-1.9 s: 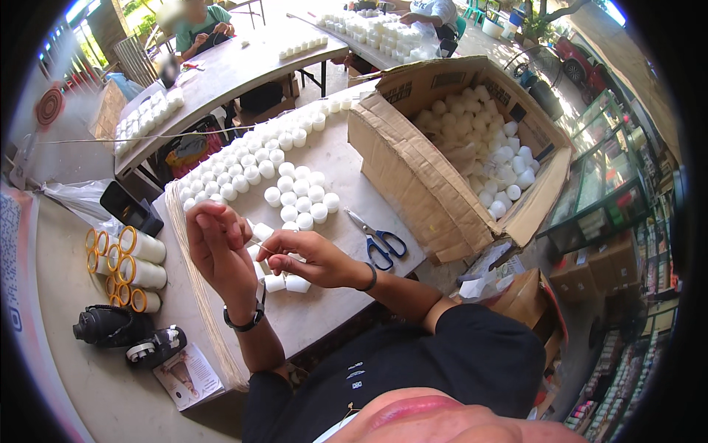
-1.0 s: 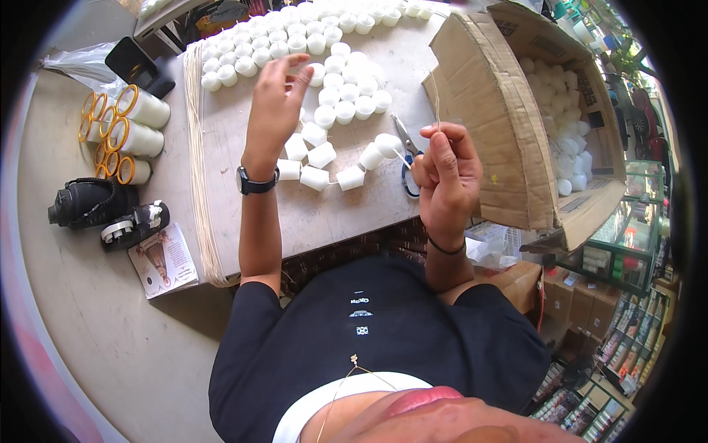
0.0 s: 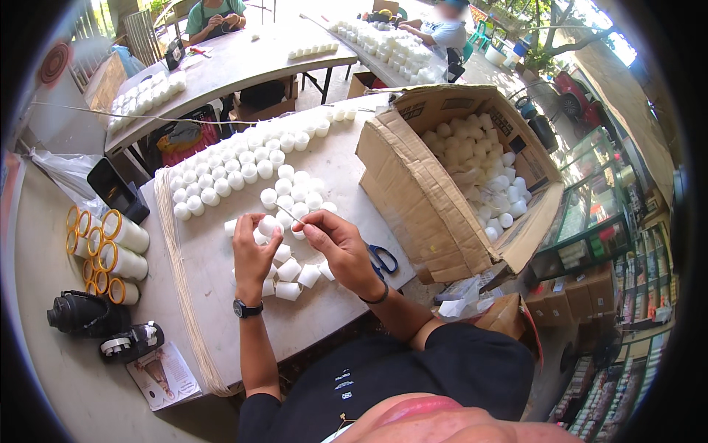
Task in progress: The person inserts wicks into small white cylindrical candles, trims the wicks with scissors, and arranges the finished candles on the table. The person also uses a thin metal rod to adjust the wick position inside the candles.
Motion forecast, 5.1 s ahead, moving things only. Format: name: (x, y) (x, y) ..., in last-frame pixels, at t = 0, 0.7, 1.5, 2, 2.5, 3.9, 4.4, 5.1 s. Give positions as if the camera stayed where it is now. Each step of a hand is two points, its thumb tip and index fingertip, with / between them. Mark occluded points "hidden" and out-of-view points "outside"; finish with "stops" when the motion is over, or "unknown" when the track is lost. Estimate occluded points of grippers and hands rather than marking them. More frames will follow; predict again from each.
white cylindrical candle: (269, 226) (237, 224) (245, 223) (242, 229) (243, 231) (243, 217) (246, 215) (249, 215)
wick string threaded with white candles: (290, 275) (266, 282) (277, 273) (278, 265) (278, 266) (279, 274) (277, 278) (276, 279)
left hand: (278, 229)/(264, 219) (240, 220)/(237, 216) (250, 218)/(238, 209) (230, 219)/(238, 216) (226, 220)/(241, 221) (230, 219)/(237, 201) (229, 222)/(238, 194) (230, 221)/(242, 196)
right hand: (307, 229)/(297, 227) (247, 259)/(236, 258) (279, 242)/(267, 231) (264, 312)/(257, 312) (280, 310)/(266, 312) (286, 237)/(284, 229) (278, 231)/(278, 224) (270, 228)/(270, 220)

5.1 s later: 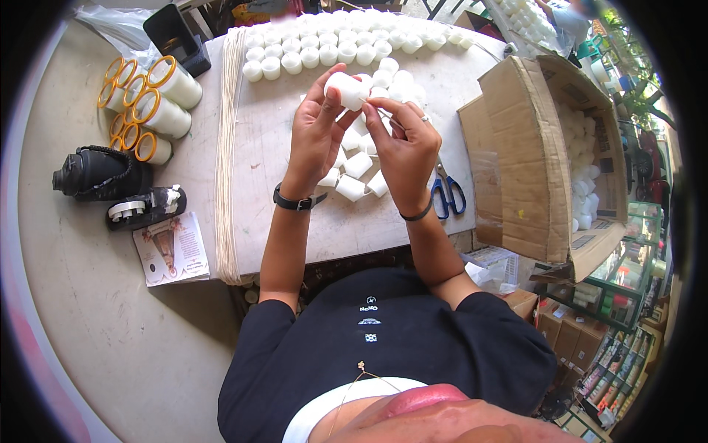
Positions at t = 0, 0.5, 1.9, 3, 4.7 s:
white cylindrical candle: (347, 90) (350, 92) (356, 94) (379, 137) (362, 171)
wick string threaded with white candles: (355, 172) (355, 172) (355, 173) (346, 183) (356, 188)
left hand: (326, 87)/(342, 67) (327, 88)/(356, 77) (347, 95)/(344, 68) (393, 153)/(397, 131) (372, 151)/(367, 111)
right hand: (370, 113)/(374, 103) (371, 110)/(374, 100) (376, 108)/(388, 91) (420, 76)/(402, 71) (375, 151)/(367, 143)

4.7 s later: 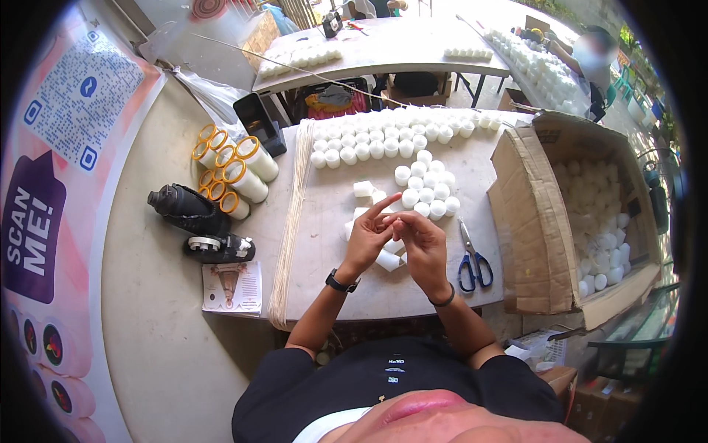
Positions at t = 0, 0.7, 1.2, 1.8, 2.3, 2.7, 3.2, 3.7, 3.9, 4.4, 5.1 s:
white cylindrical candle: (394, 244) hidden hidden hidden (405, 219) (406, 220) (402, 225) (401, 227) (400, 225) (407, 224) (408, 226)
wick string threaded with white candles: (385, 255) (392, 249) (401, 246) (403, 247) (394, 246) stops
left hand: (401, 228)/(399, 196) (399, 224)/(362, 181) (408, 217)/(371, 175) (410, 221)/(377, 178) (408, 212)/(384, 167) (406, 209)/(384, 170) (407, 213)/(387, 165) (407, 213)/(386, 165) (407, 209)/(378, 161) (418, 213)/(391, 161) (420, 217)/(386, 162)
right hand: (397, 225)/(391, 219) (399, 213)/(394, 205) (415, 214)/(417, 204) (415, 220)/(417, 222) (431, 163)/(417, 173) (421, 137)/(409, 144) (418, 132)/(406, 140) (437, 120)/(422, 127) (436, 122)/(421, 130) (454, 131)/(433, 137) (472, 146)/(449, 155)

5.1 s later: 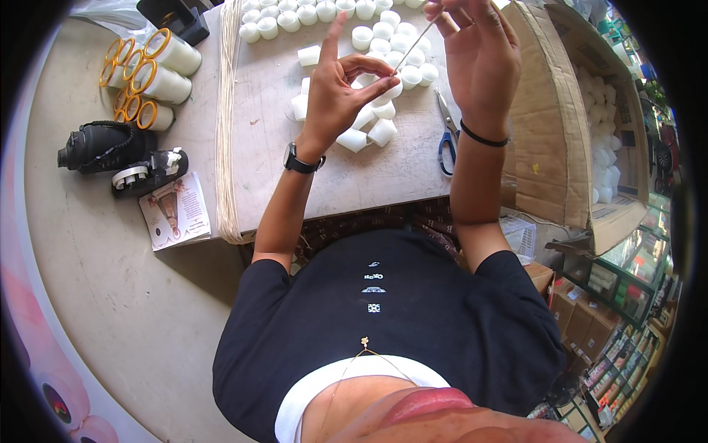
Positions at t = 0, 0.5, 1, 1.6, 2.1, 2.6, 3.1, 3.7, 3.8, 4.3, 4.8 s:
white cylindrical candle: (384, 94) (389, 87) (422, 104) (374, 107) (365, 111) hidden hidden hidden hidden hidden hidden
white cylindrical candle: hidden hidden (373, 64) (357, 37) (329, 26) (302, 24) (310, 26) (315, 26) (315, 27) (319, 28) (323, 30)
wick string threaded with white candles: (364, 121) (362, 117) (363, 113) (342, 118) (339, 118) (326, 114) (335, 113) stops
left hand: (396, 83)/(344, 15) (379, 72)/(365, 23) (374, 77)/(381, 51) (372, 56)/(353, 16) (346, 43)/(319, 11) (321, 38)/(294, 13) (326, 40)/(313, 17) (323, 44)/(326, 21) (324, 44)/(327, 21) stops
right hand: outside/(453, 3) (503, 44)/(466, 36) (483, 84)/(461, 67) (436, 85)/(421, 81) (380, 34)/(396, 14) (336, 38)/(337, 34) (340, 42)/(342, 40) (344, 48)/(346, 43) (345, 47)/(347, 42) (347, 46)/(350, 41) (350, 43)/(352, 39)

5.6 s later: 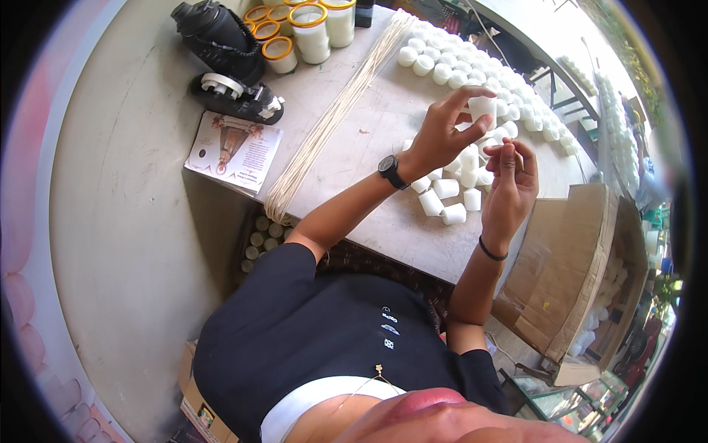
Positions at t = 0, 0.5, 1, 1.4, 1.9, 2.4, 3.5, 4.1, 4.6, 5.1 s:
white cylindrical candle: (482, 111) (460, 78) (459, 80) (448, 84) (453, 95) (462, 114) (578, 191) (576, 181) (578, 182) (572, 187)
wick string threaded with white candles: (449, 186) (449, 168) (450, 174) (455, 171) (462, 191) stops
large scissors with clear handles: hidden hidden hidden hidden hidden hidden (604, 300) (587, 288) stops
left hand: (488, 121)/(489, 94) (438, 64)/(463, 72) (434, 63)/(464, 73) (430, 71)/(448, 67) (443, 81)/(453, 77) (454, 95)/(464, 94) (571, 215)/(592, 181) (568, 206)/(592, 174) (568, 204)/(594, 180) (558, 192)/(593, 190)
right hand: (509, 146)/(504, 138) (422, 184)/(422, 180) (408, 193)/(410, 188) (402, 191)/(407, 184) (464, 321)/(470, 304) (581, 317)/(589, 307) (604, 325)/(607, 310) (595, 317)/(596, 302) (598, 316)/(599, 299) (601, 313)/(602, 299)

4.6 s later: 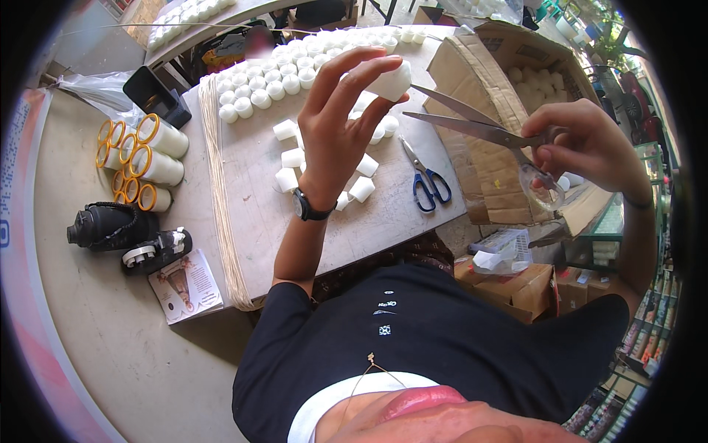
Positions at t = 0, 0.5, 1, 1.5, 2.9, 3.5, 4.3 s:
white cylindrical candle: (388, 79) (391, 87) (385, 85) (329, 64) (350, 73) (336, 60) (320, 57)
large scissors with clear handles: (510, 138) (511, 138) (500, 134) (526, 100) (480, 108) (514, 79) (563, 133)
left hand: (406, 102)/(396, 60) (391, 102)/(406, 68) (389, 101)/(399, 65) (349, 79)/(318, 43) (360, 83)/(366, 62) (347, 72)/(332, 42) (347, 77)/(289, 40)
right hand: (543, 153)/(529, 138) (542, 150)/(531, 135) (531, 148)/(519, 134) (564, 126)/(550, 101) (522, 128)/(511, 112) (553, 102)/(530, 88) (569, 145)/(570, 137)

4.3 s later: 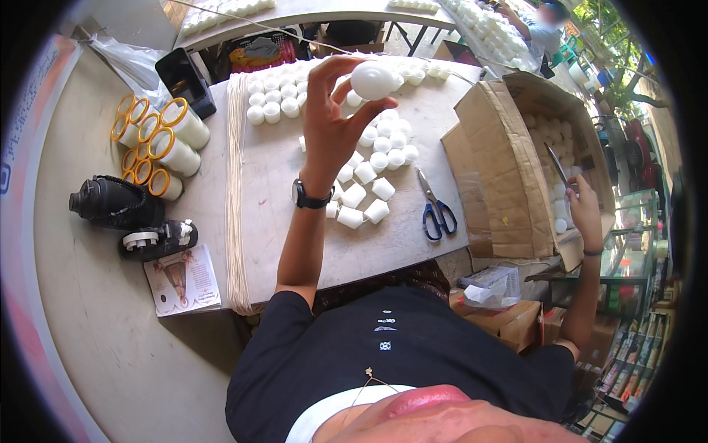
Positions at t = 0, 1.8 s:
white cylindrical candle: (373, 81) (333, 97)
left hand: (392, 105)/(349, 59) (304, 76)/(332, 68)
right hand: (569, 189)/(571, 181) (411, 219)/(423, 200)

